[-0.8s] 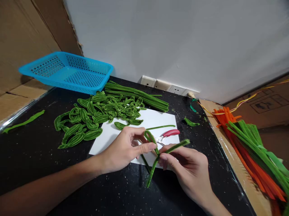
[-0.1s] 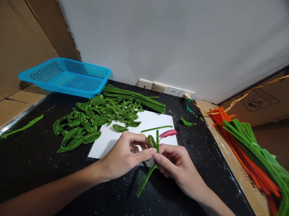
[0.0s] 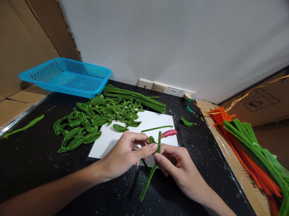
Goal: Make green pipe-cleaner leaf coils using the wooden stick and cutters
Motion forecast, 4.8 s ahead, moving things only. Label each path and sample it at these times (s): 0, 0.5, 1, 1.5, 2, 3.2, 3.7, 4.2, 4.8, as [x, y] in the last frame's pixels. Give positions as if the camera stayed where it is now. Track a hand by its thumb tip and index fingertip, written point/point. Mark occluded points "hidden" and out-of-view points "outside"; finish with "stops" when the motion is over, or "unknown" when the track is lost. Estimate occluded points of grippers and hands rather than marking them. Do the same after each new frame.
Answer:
green pipe cleaner folded into a leaf: [155, 150] [158, 149] [158, 150] [157, 154] [157, 159] [158, 141] [156, 146] [158, 149] [152, 159]
left hand: [162, 149]/[156, 154] [160, 142]/[160, 144] [159, 146]/[153, 147] [155, 146]/[154, 147] [157, 152]/[155, 151] [160, 147]/[149, 141] [161, 147]/[163, 154] [158, 149]/[158, 150] [159, 151]/[158, 156]
right hand: [152, 156]/[158, 168] [157, 153]/[159, 166] [162, 152]/[165, 163] [159, 154]/[168, 169] [160, 161]/[159, 173] [167, 141]/[165, 144] [166, 148]/[162, 150] [164, 147]/[163, 146] [162, 152]/[158, 151]

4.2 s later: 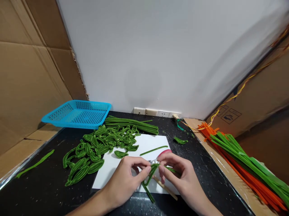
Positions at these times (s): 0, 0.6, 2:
green pipe cleaner folded into a leaf: [154, 169] [150, 180] [148, 176]
left hand: [153, 168]/[154, 171] [154, 171]/[155, 176] [155, 165]/[149, 168]
right hand: [157, 166]/[157, 165] [157, 171]/[154, 171] [148, 183]/[152, 181]

